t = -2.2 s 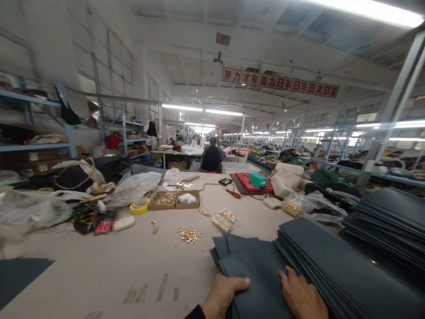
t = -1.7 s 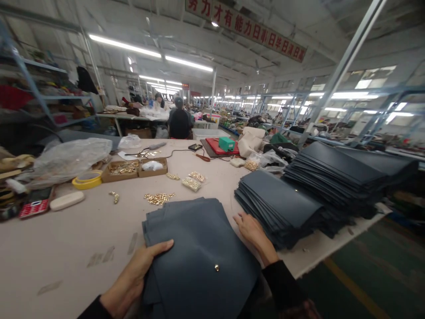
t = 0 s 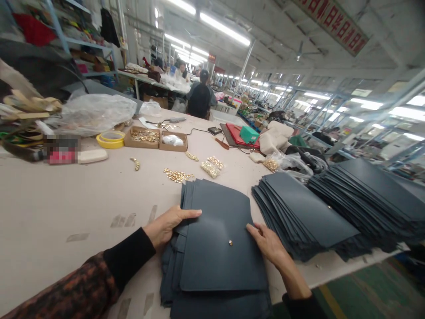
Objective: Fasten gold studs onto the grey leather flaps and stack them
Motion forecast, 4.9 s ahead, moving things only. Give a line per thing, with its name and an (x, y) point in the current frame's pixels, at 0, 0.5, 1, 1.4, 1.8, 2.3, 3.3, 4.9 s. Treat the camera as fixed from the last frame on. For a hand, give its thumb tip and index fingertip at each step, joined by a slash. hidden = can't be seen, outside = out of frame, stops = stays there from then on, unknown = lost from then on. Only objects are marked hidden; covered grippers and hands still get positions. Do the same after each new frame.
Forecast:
stack of studded grey leather flaps: (216, 244) (222, 236) (224, 219) (253, 174) (224, 217) (218, 231) (228, 213) (222, 239)
left hand: (204, 213)/(202, 210) (208, 207)/(210, 213) (204, 223)/(207, 201) (208, 207)/(208, 172) (203, 208)/(202, 192) (198, 212)/(195, 201) (191, 207)/(188, 193) (182, 213)/(181, 211)
right hand: (249, 223)/(250, 226) (244, 220)/(250, 221) (251, 230)/(242, 225) (267, 224)/(273, 201) (247, 222)/(253, 206) (245, 231)/(250, 218) (240, 257)/(247, 228) unknown

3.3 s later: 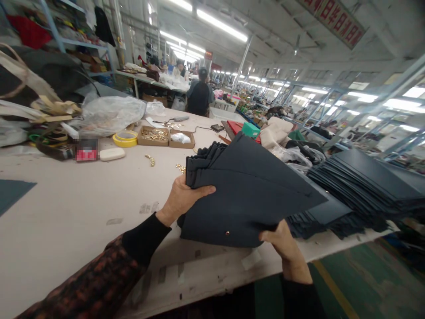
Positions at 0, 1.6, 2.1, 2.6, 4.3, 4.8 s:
stack of studded grey leather flaps: (242, 195) (242, 211) (233, 191) (208, 235) hidden (209, 232)
left hand: (215, 189)/(208, 180) (209, 193)/(206, 192) (216, 183)/(213, 173) (214, 197)/(208, 197) unknown

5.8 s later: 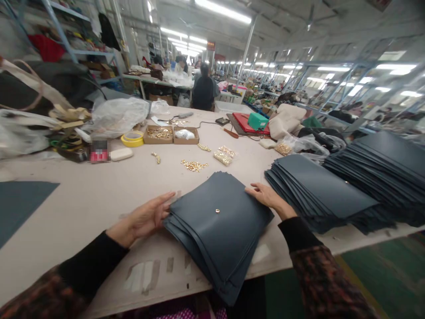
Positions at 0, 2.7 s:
stack of studded grey leather flaps: (218, 226) (319, 175)
right hand: (247, 188)/(252, 185) (363, 178)/(354, 181)

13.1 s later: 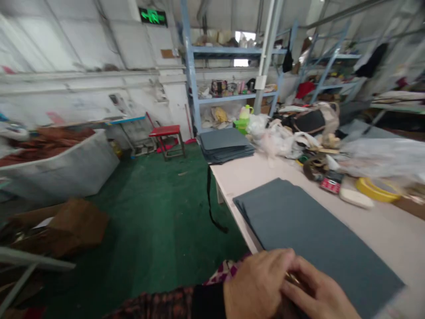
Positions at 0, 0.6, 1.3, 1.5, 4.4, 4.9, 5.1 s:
single grey leather flap: (315, 239) (315, 239) (315, 239) (315, 239) outside outside outside
handful of gold studs: (292, 280) (271, 260) (275, 270) (275, 271) outside outside outside
left hand: (285, 277)/(288, 251) (276, 264)/(285, 265) (272, 272)/(276, 277) (272, 271)/(274, 279) outside unknown
right hand: (278, 283)/(272, 270) (279, 264)/(272, 259) (284, 274)/(274, 270) (286, 275)/(277, 270) outside outside outside

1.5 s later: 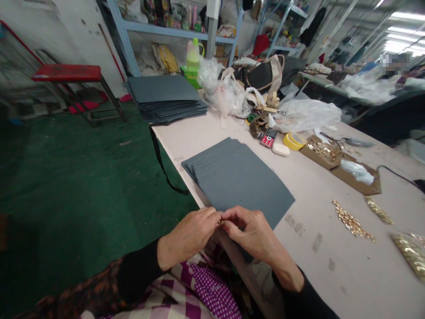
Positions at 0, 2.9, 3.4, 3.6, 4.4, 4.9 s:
single grey leather flap: (244, 184) (296, 254) (295, 252) (295, 251) stops
handful of gold studs: (220, 222) (259, 263) (261, 266) (262, 267) (266, 272) (267, 275)
small gold stud fastener: hidden hidden hidden (373, 229) (272, 238) (272, 240)
left hand: (218, 223)/(219, 227) (249, 243)/(271, 239) unknown
right hand: (228, 224)/(221, 222) (363, 236)/(353, 233) (361, 230)/(354, 227) (380, 235)/(367, 237) (278, 242)/(273, 244) (275, 240)/(271, 240)

